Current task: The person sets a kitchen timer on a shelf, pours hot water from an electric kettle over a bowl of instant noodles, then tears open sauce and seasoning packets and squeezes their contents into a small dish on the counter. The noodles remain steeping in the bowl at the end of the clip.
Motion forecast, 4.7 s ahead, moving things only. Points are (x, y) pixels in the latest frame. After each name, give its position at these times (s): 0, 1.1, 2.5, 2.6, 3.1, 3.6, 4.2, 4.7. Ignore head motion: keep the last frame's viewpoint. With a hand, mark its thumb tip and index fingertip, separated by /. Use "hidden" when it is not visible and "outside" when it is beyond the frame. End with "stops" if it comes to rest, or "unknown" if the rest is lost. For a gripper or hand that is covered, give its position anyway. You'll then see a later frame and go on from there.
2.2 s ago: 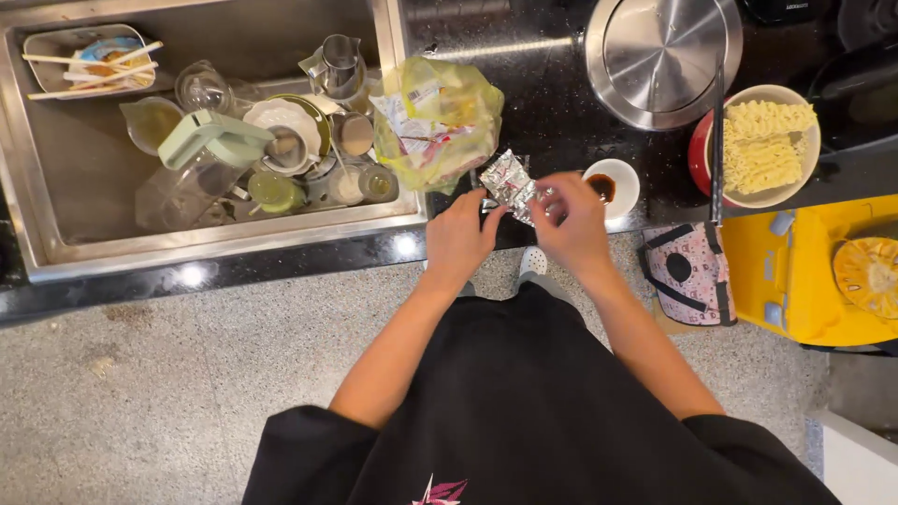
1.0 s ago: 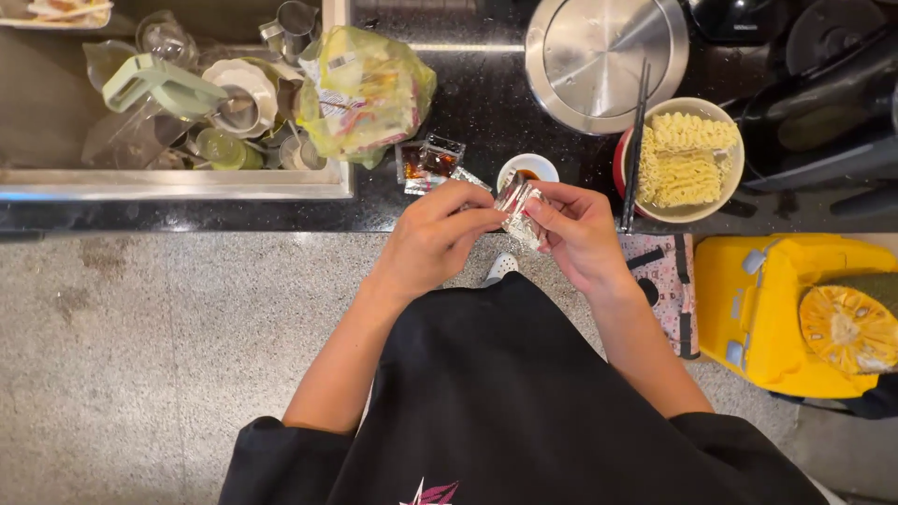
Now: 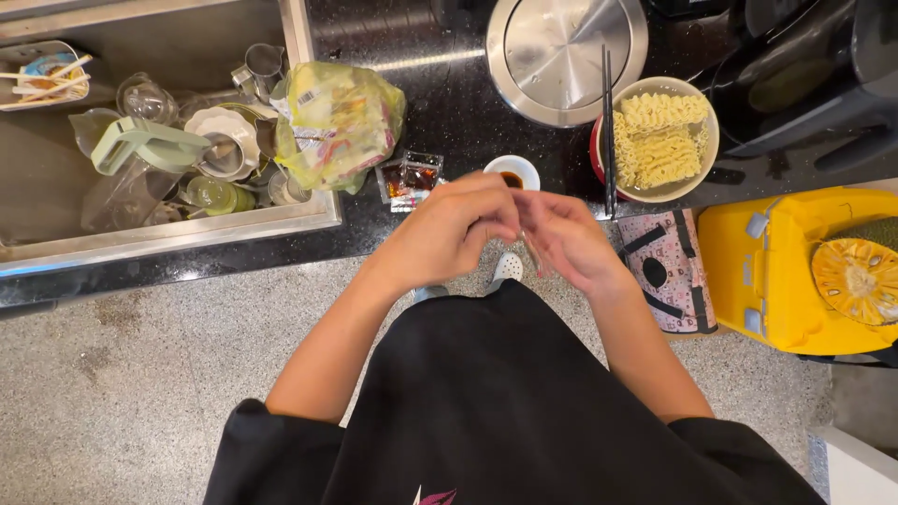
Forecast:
silver foil seasoning packet: (526, 244) (553, 203) (525, 202) (524, 203) (521, 200) (539, 189) (520, 181) (516, 166)
left hand: (502, 236)/(502, 228) (542, 191)/(536, 187) (525, 171)/(520, 185) (521, 172)/(518, 185) (504, 177)/(501, 195) (493, 184)/(488, 196) (486, 175)/(485, 182) (490, 176)/(488, 184)
right hand: (540, 203)/(507, 202) (550, 197)/(553, 186) (539, 186)/(538, 182) (539, 186)/(538, 179) (536, 181)/(537, 176) (544, 172)/(545, 172) (520, 172)/(524, 167) (518, 181)/(515, 152)

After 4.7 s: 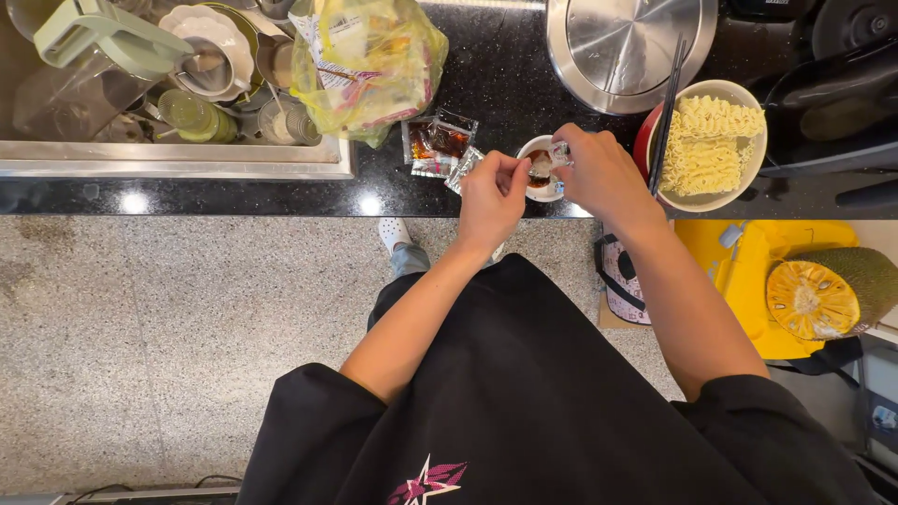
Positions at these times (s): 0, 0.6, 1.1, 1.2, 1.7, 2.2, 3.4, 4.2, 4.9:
right hand: (556, 173)/(559, 140) (564, 154)/(567, 146) (556, 162)/(561, 157) (560, 160)/(562, 156) (562, 164)/(571, 163) (562, 167)/(572, 169) (568, 170)/(579, 170) (556, 163)/(568, 162) (556, 169)/(566, 168)

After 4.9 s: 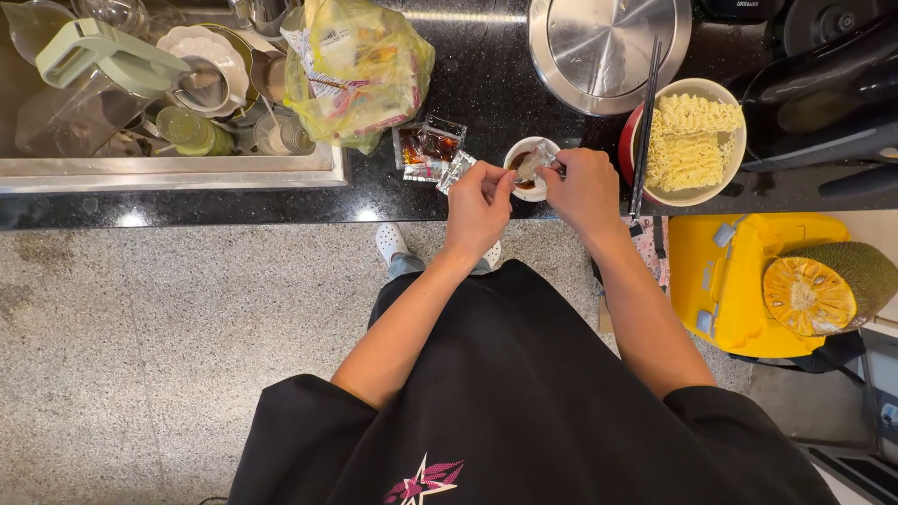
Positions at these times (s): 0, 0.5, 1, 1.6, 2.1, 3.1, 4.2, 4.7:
silver foil seasoning packet: (544, 160) (546, 170) (573, 162) (540, 167) (302, 102) (521, 186) (530, 187) (529, 182)
left hand: (513, 175)/(511, 180) (513, 176)/(511, 181) (506, 166)/(509, 169) (500, 158)/(505, 156) (254, 101)/(261, 104) (517, 153)/(509, 156) (536, 166)/(530, 163) (546, 165)/(537, 155)
right hand: (541, 170)/(551, 169) (548, 166)/(554, 164) (561, 170)/(562, 178) (539, 175)/(527, 172) (376, 52)/(369, 44) (522, 189)/(513, 191) (532, 189)/(522, 187) (540, 185)/(530, 178)

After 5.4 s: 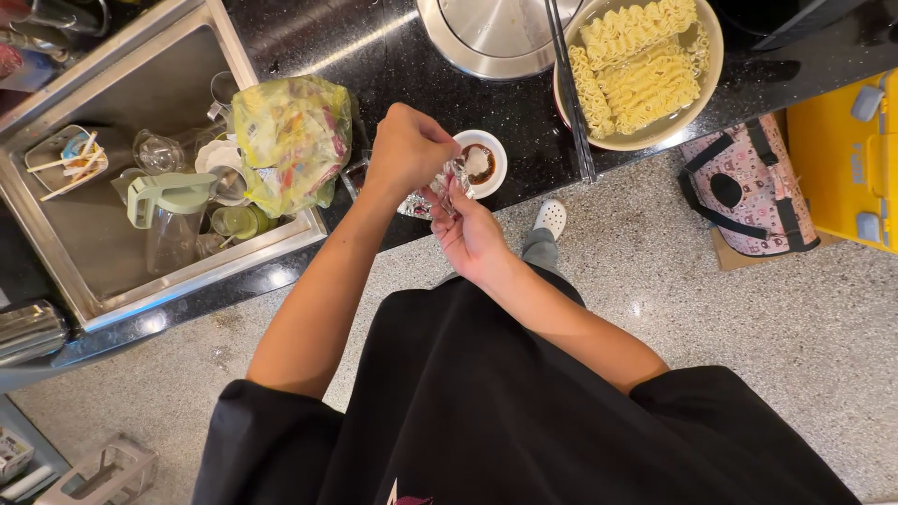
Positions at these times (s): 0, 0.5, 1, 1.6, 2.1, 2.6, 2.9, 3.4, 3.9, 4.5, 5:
silver foil seasoning packet: (449, 182) (440, 182) (445, 213) (458, 220) (455, 216) (449, 181) (428, 182) (320, 195) (218, 181) (250, 136) hidden
left hand: (454, 153)/(443, 149) (450, 151)/(437, 149) (467, 149)/(457, 146) (478, 168)/(473, 158) (468, 175)/(464, 169) (437, 202)/(444, 177) (396, 177)/(386, 166) (298, 209)/(300, 199) (194, 184)/(204, 180) (255, 134)/(240, 121) (323, 223)/(324, 217)
right hand: (457, 179)/(441, 179) (457, 180)/(438, 181) (459, 202)/(442, 212) (458, 218)/(444, 222) (455, 209)/(443, 221) (463, 191)/(451, 204) (451, 182)/(431, 199) (335, 205)/(332, 220) (252, 171)/(237, 152) (231, 110)/(235, 106) (348, 229)/(357, 242)

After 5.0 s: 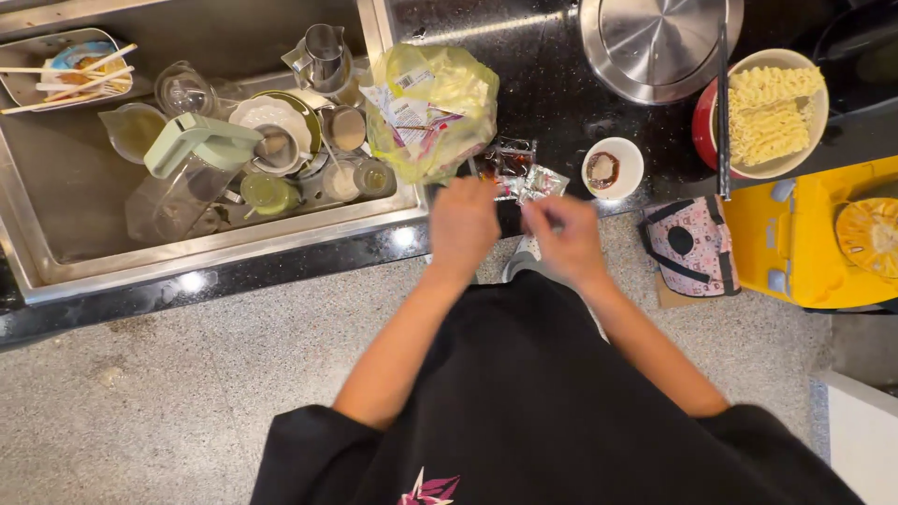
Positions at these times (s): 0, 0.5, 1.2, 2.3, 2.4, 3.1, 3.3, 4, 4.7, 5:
silver foil seasoning packet: (543, 187) (552, 204) (592, 236) (650, 228) (659, 227) (677, 195) (683, 184) (668, 199) (674, 201) (702, 189)
left hand: (485, 196)/(488, 190) (554, 207)/(554, 185) (612, 242)/(599, 234) (650, 202)/(686, 187) (660, 212)/(692, 195) (685, 218)/(695, 205) (674, 194)/(675, 183) (722, 207)/(716, 203) (740, 187)/(742, 181) (761, 200)/(762, 192)
right hand: (527, 204)/(527, 220) (585, 248)/(577, 277) (617, 249)/(615, 215) (676, 204)/(665, 190) (686, 201)/(670, 188) (711, 176)/(672, 165) (691, 201)/(696, 187) (739, 174)/(729, 169) (751, 176)/(748, 144) (742, 190)/(752, 182)

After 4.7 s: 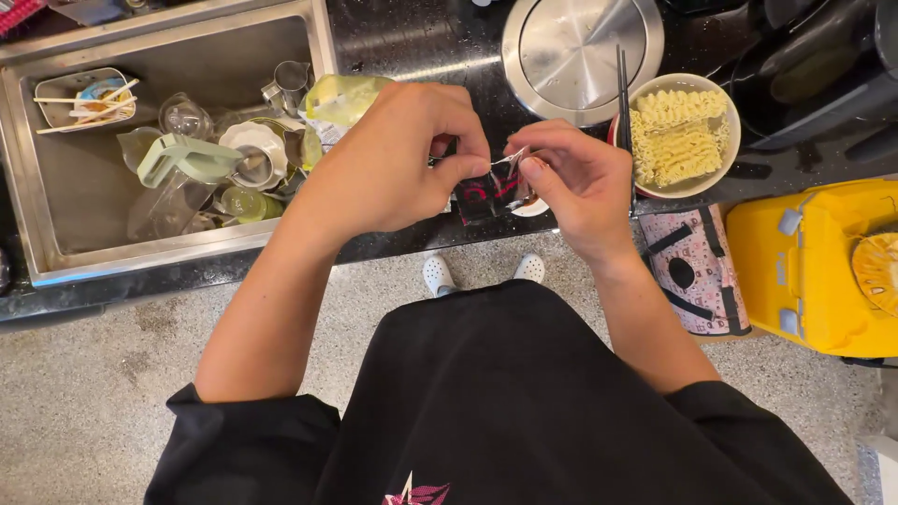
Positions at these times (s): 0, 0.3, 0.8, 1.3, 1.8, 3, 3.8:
silver foil seasoning packet: (490, 192) (527, 183) (568, 197) (585, 210) (577, 219) (556, 207) (559, 201)
left hand: (478, 164)/(477, 158) (511, 180)/(509, 172) (569, 192)/(559, 184) (597, 208)/(593, 194) (581, 204)/(574, 196) (549, 183)/(545, 192) (540, 184)/(523, 196)
right hand: (526, 162)/(520, 133) (541, 180)/(543, 172) (574, 192)/(578, 185) (584, 207)/(591, 196) (580, 208)/(583, 201) (560, 190)/(561, 189) (559, 181)/(557, 185)

